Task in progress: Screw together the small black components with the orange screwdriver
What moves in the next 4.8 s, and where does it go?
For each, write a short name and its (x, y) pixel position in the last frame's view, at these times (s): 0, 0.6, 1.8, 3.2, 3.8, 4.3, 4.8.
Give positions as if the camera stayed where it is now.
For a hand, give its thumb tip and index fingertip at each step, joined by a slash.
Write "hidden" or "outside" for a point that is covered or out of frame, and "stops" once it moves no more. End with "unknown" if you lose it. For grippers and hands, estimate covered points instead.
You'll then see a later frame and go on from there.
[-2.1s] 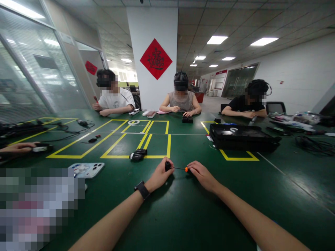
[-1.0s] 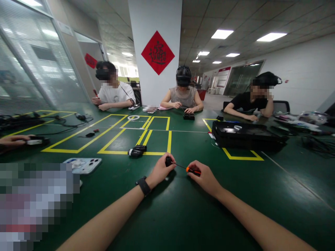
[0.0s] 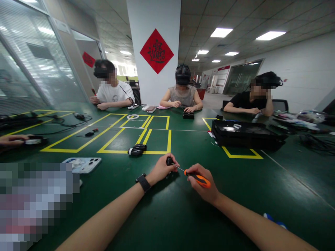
orange and black screwdriver: (189, 174) (190, 174) (190, 173) (190, 173) (190, 171) (189, 164) (190, 166)
right hand: (191, 178)/(187, 173) (192, 178)/(188, 176) (192, 178)/(188, 176) (193, 176)/(189, 178) (195, 173)/(188, 171) (193, 169)/(189, 161) (192, 168)/(189, 163)

